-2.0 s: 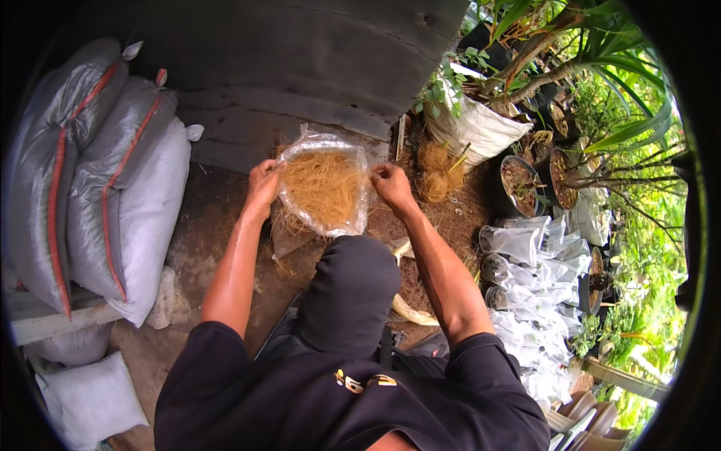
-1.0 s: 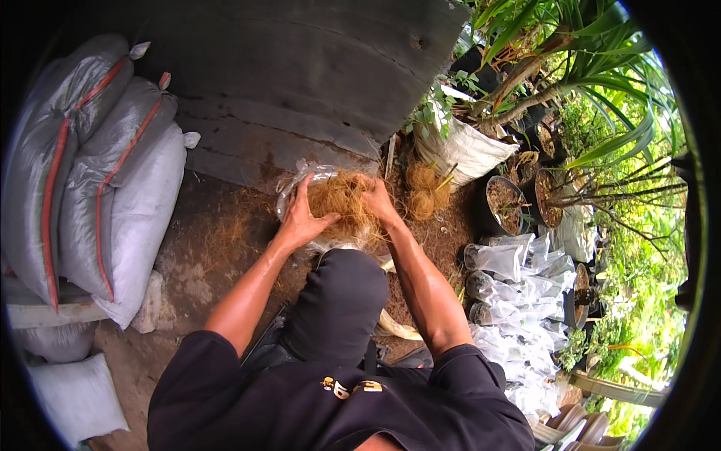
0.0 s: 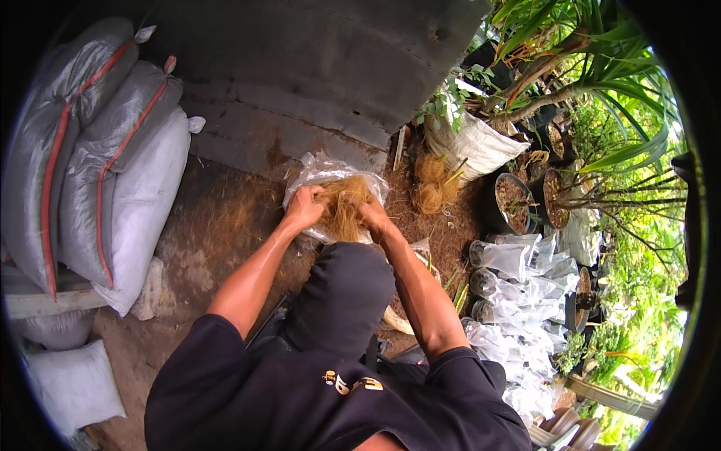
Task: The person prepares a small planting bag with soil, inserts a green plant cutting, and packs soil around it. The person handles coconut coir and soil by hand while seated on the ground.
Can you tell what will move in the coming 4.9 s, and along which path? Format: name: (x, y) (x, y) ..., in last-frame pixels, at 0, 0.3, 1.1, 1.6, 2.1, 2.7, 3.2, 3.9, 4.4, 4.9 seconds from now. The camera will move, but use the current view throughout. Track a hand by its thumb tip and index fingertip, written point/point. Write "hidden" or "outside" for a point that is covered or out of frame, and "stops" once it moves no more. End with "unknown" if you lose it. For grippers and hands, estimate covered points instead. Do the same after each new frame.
clear plastic bag of coir: (335, 201) (335, 201) (297, 201) (322, 201) stops
clump of coconut coir: (345, 203) (350, 204) (406, 172) (416, 165) (349, 128) (229, 130) (289, 139) (294, 139) (299, 151) (297, 161)
left hand: (325, 204)/(321, 196) (329, 203)/(322, 188) (282, 209)/(285, 197) (310, 224)/(317, 200) (339, 134)/(354, 134) (235, 140)/(237, 134) (286, 160)/(286, 155) (295, 153)/(290, 148) (261, 161)/(258, 153) (286, 155)/(278, 151)
right hand: (347, 197)/(347, 188) (361, 195)/(355, 188) (425, 161)/(418, 165) (432, 163)/(427, 163) (381, 199)/(380, 147) (393, 155)/(398, 141) (366, 161)/(385, 125) (361, 175)/(372, 148) (370, 146)/(365, 146) (346, 171)/(349, 161)

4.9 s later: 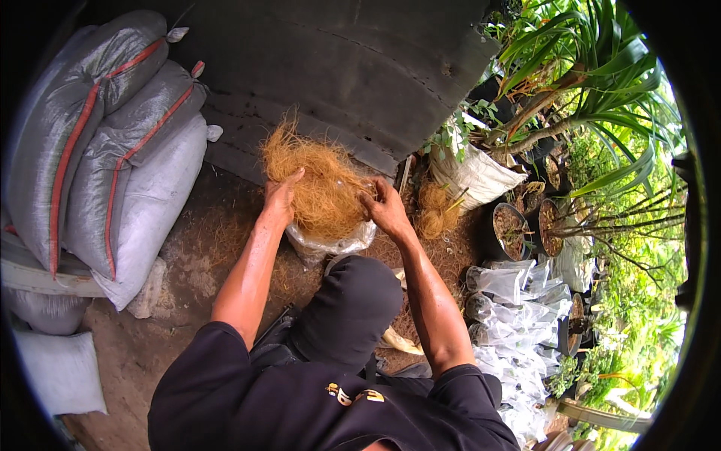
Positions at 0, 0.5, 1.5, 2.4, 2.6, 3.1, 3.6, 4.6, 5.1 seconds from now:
clump of coconut coir: (314, 178) (234, 165) (422, 157) (514, 252) (511, 265) (530, 252) (524, 257) (509, 271) (501, 267)
left hand: (304, 171)/(295, 167) (213, 159)/(212, 156) (411, 171)/(408, 160) (518, 252)/(524, 234) (516, 257)/(522, 244) (528, 250)/(530, 230) (529, 234)/(515, 208) (502, 275)/(513, 255) (509, 264)/(513, 246)
right hand: (360, 192)/(363, 183) (354, 220)/(362, 194) (434, 172)/(436, 164) (543, 255)/(541, 244) (539, 265)/(548, 254) (538, 259)/(540, 250) (542, 258)/(545, 252) (526, 262)/(519, 245) (518, 258)/(519, 244)

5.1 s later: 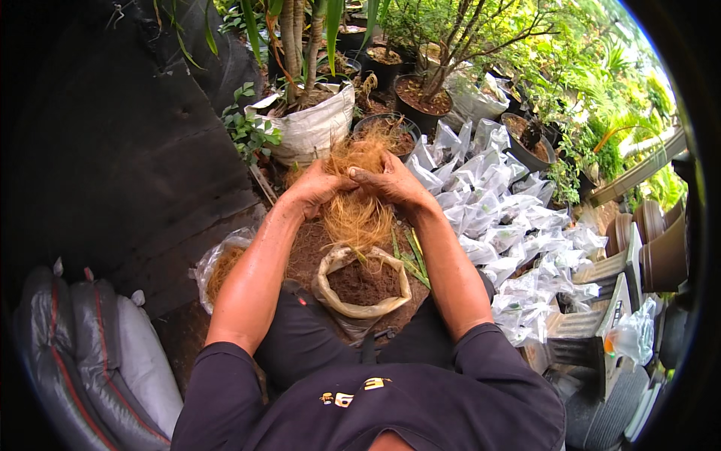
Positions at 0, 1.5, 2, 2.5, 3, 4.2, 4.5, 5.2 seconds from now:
clump of coconut coir: (357, 189) (325, 175) (358, 135) (349, 152) (370, 156) (367, 148) (375, 152) (346, 150)
soil ball with green cutting: (370, 271) (396, 183) (370, 160) (373, 160) (366, 168) (381, 153) (384, 159) (351, 150)
left hand: (359, 180)/(357, 160) (313, 158)/(316, 160) (342, 150)/(356, 152) (344, 148)/(360, 155) (342, 148)/(362, 159) (365, 151)/(353, 139) (372, 184)/(369, 152) (365, 149)/(358, 140)
right hand: (355, 169)/(354, 155) (397, 183)/(406, 171) (358, 164)/(373, 147) (357, 163)/(384, 141) (365, 199)/(369, 152) (358, 177)/(366, 151) (367, 174)/(366, 154) (398, 165)/(414, 138)

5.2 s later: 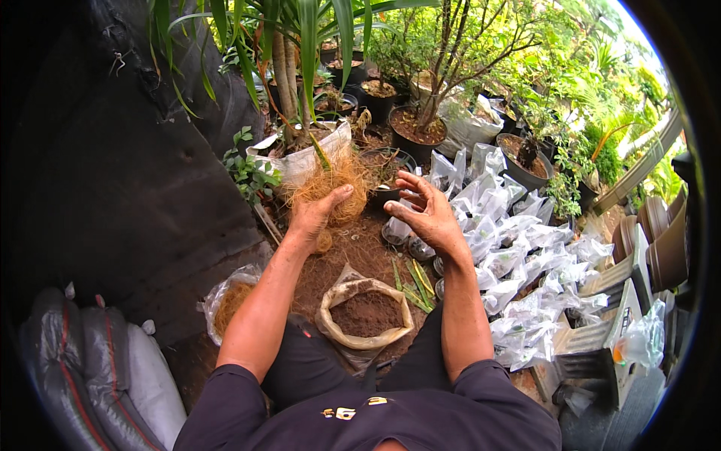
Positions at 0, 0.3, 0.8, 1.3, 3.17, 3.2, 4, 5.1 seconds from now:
clump of coconut coir: (336, 192) (354, 201) (383, 189) (366, 211) (349, 213) (350, 214) (379, 194) (384, 211)
soil ball with green cutting: (336, 194) (354, 203) (383, 196) (364, 213) (349, 215) (350, 216) (377, 200) (384, 212)
left hand: (352, 191)/(347, 181) (359, 193)/(359, 192) (362, 232)/(329, 174) (372, 259)/(370, 205) (356, 201)/(362, 200) (357, 203)/(364, 202) (379, 241)/(362, 188) (381, 210)/(370, 199)
right hand: (382, 204)/(400, 174) (349, 239)/(369, 189) (367, 199)/(374, 188) (360, 209)/(355, 200) (336, 251)/(344, 191) (341, 252)/(342, 192) (356, 206)/(361, 190) (398, 179)/(374, 188)

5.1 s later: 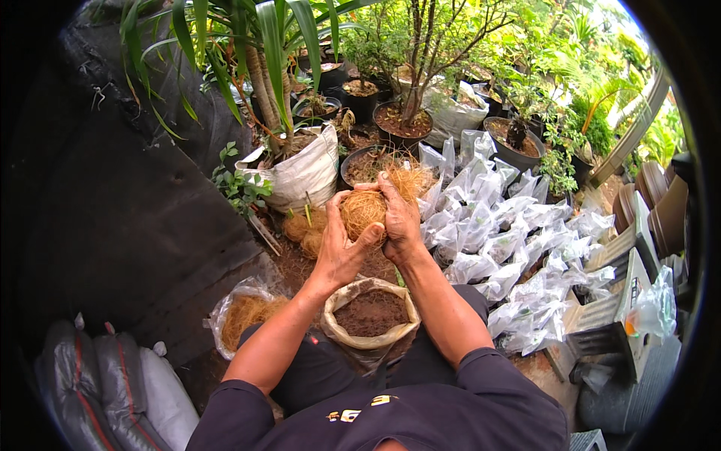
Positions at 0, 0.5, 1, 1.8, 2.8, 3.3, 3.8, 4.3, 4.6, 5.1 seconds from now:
clump of coconut coir: (370, 210) (370, 213) (369, 221) (357, 214) (350, 208) (344, 206) (346, 204) (340, 212) (344, 221) (334, 208)
soil ball with green cutting: (370, 211) (370, 213) (369, 222) (357, 217) (349, 213) (344, 208) (341, 207) (340, 212) (344, 219) (334, 208)
left hand: (364, 210)/(355, 200) (380, 222)/(362, 194) (366, 211)/(375, 211) (374, 233)/(362, 200) (356, 233)/(340, 195) (341, 225)/(326, 188) (343, 230)/(331, 187) (352, 216)/(347, 192) (336, 219)/(346, 195) (350, 218)/(330, 184)
right hand: (380, 176)/(358, 188) (395, 170)/(359, 188) (377, 180)/(369, 183) (365, 191)/(359, 173) (356, 213)/(353, 194) (352, 214)/(350, 189) (354, 207)/(359, 173) (363, 190)/(367, 180) (359, 199)/(352, 180) (351, 210)/(349, 190)

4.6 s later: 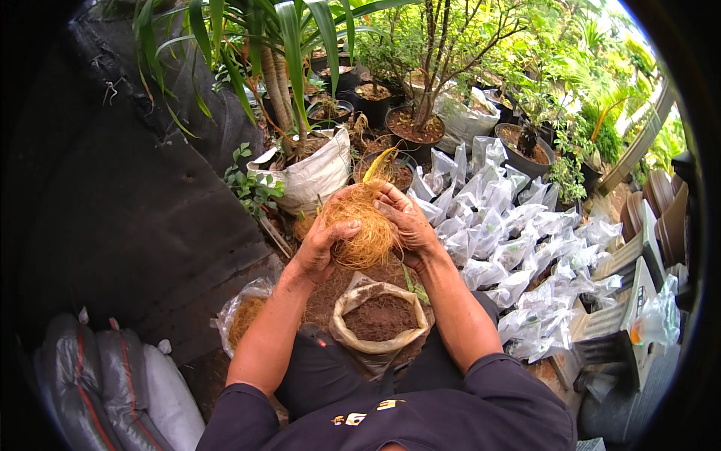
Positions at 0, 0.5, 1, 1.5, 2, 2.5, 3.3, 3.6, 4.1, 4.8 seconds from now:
clump of coconut coir: (359, 225) (350, 212) (348, 216) (361, 226) (360, 228) (365, 224) (367, 222) (357, 225) (343, 216) (339, 213)
soil ball with green cutting: (359, 223) (350, 212) (348, 215) (361, 224) (360, 226) (366, 223) (367, 220) (357, 223) (341, 215) (338, 212)
left hand: (352, 222)/(362, 199) (366, 223)/(346, 188) (362, 220)/(352, 194) (336, 195)/(352, 196) (335, 197)/(358, 196) (342, 199)/(373, 204) (342, 199)/(357, 197) (352, 199)/(359, 195) (317, 180)/(342, 183) (313, 186)/(323, 182)
right hand: (375, 203)/(368, 184) (367, 214)/(366, 194) (365, 202)/(370, 208) (379, 199)/(359, 196) (375, 200)/(358, 194) (381, 199)/(368, 201) (379, 198)/(368, 189) (366, 207)/(379, 185) (338, 232)/(356, 191) (335, 235)/(361, 184)

